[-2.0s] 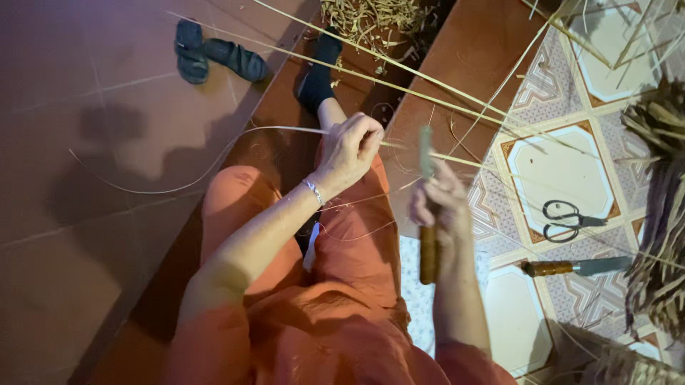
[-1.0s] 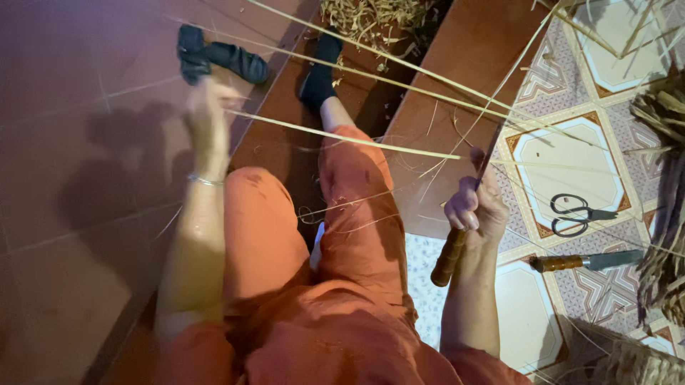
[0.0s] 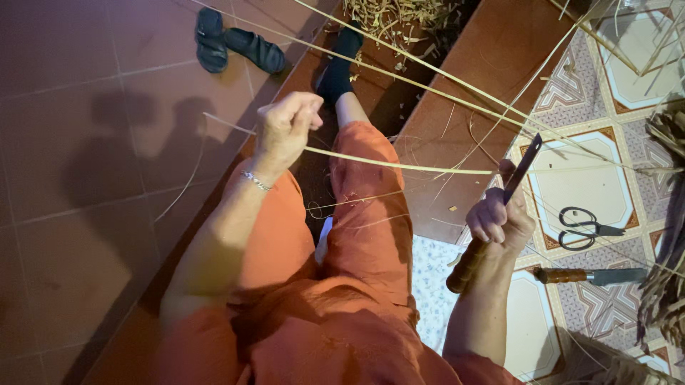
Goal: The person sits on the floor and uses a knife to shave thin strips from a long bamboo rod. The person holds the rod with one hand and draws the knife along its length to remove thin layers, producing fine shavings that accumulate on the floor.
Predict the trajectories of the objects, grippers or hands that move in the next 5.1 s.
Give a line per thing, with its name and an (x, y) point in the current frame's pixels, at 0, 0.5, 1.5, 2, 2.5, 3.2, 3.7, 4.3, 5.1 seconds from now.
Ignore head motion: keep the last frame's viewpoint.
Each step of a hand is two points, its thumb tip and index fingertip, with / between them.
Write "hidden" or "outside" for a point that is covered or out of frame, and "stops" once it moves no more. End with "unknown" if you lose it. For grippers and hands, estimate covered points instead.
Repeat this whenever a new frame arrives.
square-tipped knife with wooden handle: (497, 211) (514, 183) (438, 202) (505, 203) (545, 186) (421, 205) (416, 217) (397, 223) (435, 197)
thin bamboo strip: (428, 169) (444, 150) (455, 162) (452, 172) (470, 162) (445, 153) (426, 168) (435, 164) (446, 162)
left hand: (312, 106)/(320, 100) (401, 155)/(414, 133) (399, 150)/(392, 148) (310, 97)/(311, 101) (321, 160)/(334, 158) (378, 172)/(376, 169) (325, 105)/(331, 118) (347, 195)/(350, 189) (325, 203)/(329, 200)
right hand: (514, 204)/(502, 167) (537, 172)/(522, 137) (450, 188)/(432, 150) (521, 189)/(511, 154) (572, 173)/(569, 138) (419, 189)/(415, 168) (417, 202)/(411, 183) (394, 209)/(390, 172) (435, 182)/(430, 172)

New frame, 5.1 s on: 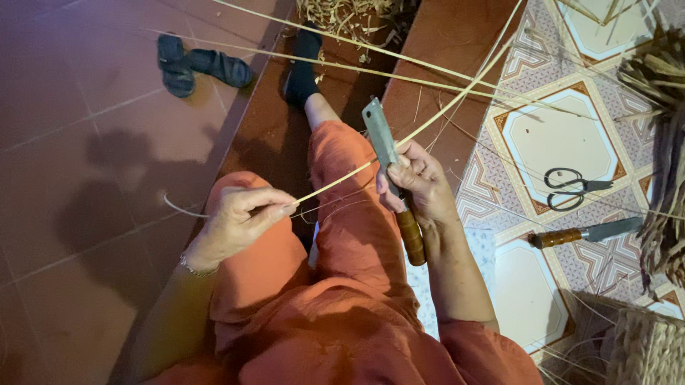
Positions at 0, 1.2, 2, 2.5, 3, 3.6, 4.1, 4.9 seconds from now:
square-tipped knife with wooden handle: (394, 182) (431, 169) (411, 167) (445, 138) (322, 145) (439, 158) (457, 154) (483, 148)
thin bamboo strip: (398, 144) (390, 155) (376, 148) (348, 126) (333, 115) (362, 142) (326, 142) (313, 138)
left hand: (285, 207)/(289, 203) (247, 206)/(252, 204) (307, 172)/(311, 169) (186, 164)/(190, 162) (288, 144)/(288, 136) (239, 171)/(240, 168) (184, 167)/(185, 166) (168, 159)/(170, 152)
right hand: (390, 167)/(386, 157) (432, 155)/(431, 142) (415, 152)/(417, 140) (451, 125)/(456, 115) (316, 134)/(319, 124) (441, 141)/(446, 132) (462, 139)/(466, 121) (488, 128)/(495, 116)

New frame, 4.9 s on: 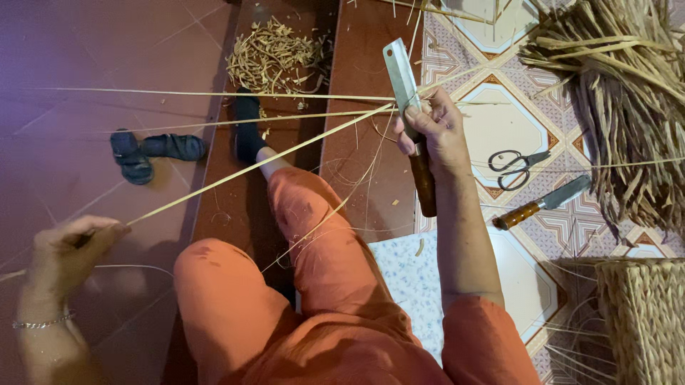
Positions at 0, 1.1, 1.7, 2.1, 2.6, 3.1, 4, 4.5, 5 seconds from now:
square-tipped knife with wooden handle: (413, 128) (515, 119) (323, 200) (434, 123) (505, 107) (320, 216) (295, 234) (329, 187) (356, 149)
thin bamboo strip: (257, 166) (95, 164) (257, 188) (255, 220) (220, 225) (285, 193) (240, 209) (239, 207) (257, 213)
left hand: (124, 228)/(125, 221) (74, 225)/(82, 221) (271, 190)/(272, 180) (227, 256)/(236, 247) (203, 266)/(212, 263) (274, 217)/(280, 210) (249, 241)/(253, 232) (227, 246)/(232, 240) (202, 267)/(214, 265)
right hand: (410, 109)/(413, 98) (524, 85)/(522, 87) (317, 196)/(300, 162) (439, 86)/(430, 63) (514, 53)/(512, 28) (308, 205)/(301, 189) (281, 225)/(273, 212) (317, 167)/(308, 152) (349, 120)/(344, 116)

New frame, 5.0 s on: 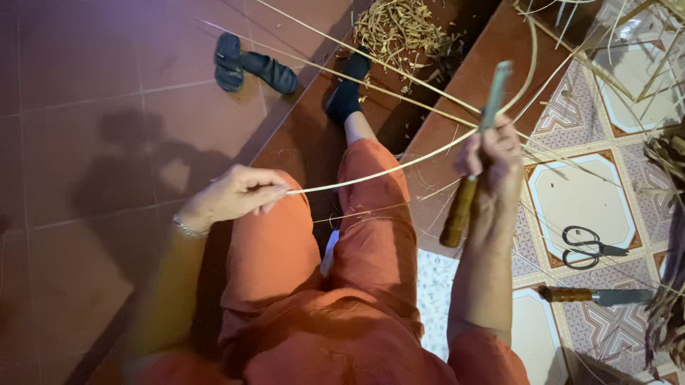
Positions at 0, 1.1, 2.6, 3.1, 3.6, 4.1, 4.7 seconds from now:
square-tipped knife with wooden handle: (478, 153) (398, 165) (402, 201) (422, 202) (447, 248) (450, 242) (415, 193)
thin bamboo strip: (401, 167) (350, 154) (120, 172) (246, 80) stops
thin bamboo strip: (519, 115) (519, 115) (519, 115) (519, 115) (442, 193) (404, 170) (413, 160)
left hand: (283, 189)/(292, 192) (250, 208)/(258, 207) (172, 151)/(176, 153) (263, 117)/(266, 127) (334, 211)/(332, 196) (312, 166)/(313, 161) (266, 169)/(269, 146)
right hand: (489, 123)/(486, 117) (399, 145)/(395, 128) (398, 174)/(389, 161) (427, 181)/(418, 165) (456, 228)/(453, 205) (464, 226)/(456, 202) (419, 175)/(414, 150)

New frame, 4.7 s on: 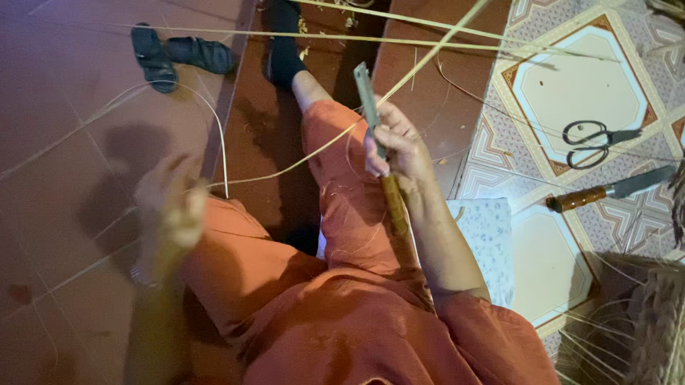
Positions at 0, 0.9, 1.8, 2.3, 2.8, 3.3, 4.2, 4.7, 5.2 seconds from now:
square-tipped knife with wooden handle: (382, 150) (363, 171) (429, 139) (461, 176) (553, 173) (593, 179) (408, 198) (411, 187) (395, 198)
thin bamboo strip: (380, 103) (386, 114) (378, 102) (409, 109) (455, 113) (466, 121) (420, 130) (418, 127) (420, 134)
left hand: (210, 178)/(202, 152) (277, 174)/(281, 167) (113, 161)/(100, 150) (232, 109)/(250, 88) (307, 134)/(300, 110) (332, 119)/(333, 111) (329, 159)/(324, 134) (340, 180)/(321, 146) (341, 155)/(346, 146)
right hand: (379, 128)/(368, 99) (352, 153)/(349, 133) (438, 109)/(440, 99) (490, 125)/(481, 112) (584, 140)/(574, 130) (628, 145)/(622, 135) (405, 159)/(391, 126) (414, 160)/(397, 125) (391, 171)/(377, 138)

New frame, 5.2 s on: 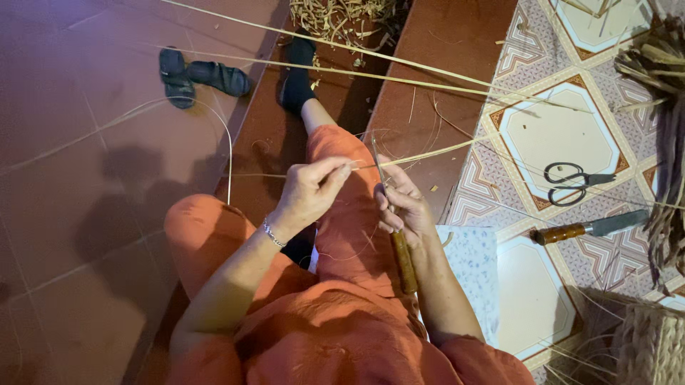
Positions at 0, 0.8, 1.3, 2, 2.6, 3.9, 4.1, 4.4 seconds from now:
square-tipped knife with wooden handle: (393, 214) (395, 209) (372, 205) (412, 188) (393, 194) (434, 183) (443, 181) (435, 187)
thin bamboo strip: (417, 157) (429, 156) (402, 143) (390, 144) (396, 155) (386, 155) (379, 155) (356, 154)
left hand: (348, 169)/(352, 162) (313, 143)/(305, 111) (343, 174)/(348, 167) (303, 159)/(306, 145) (318, 174)/(320, 172) (297, 173)/(300, 170) (292, 170)/(293, 166) (301, 170)/(302, 160)
right hand: (390, 188)/(379, 160) (394, 179)/(383, 149) (363, 192)/(363, 157) (415, 169)/(412, 139) (390, 174)/(388, 158) (436, 162)/(439, 149) (447, 158)/(451, 147) (440, 165)/(446, 155)

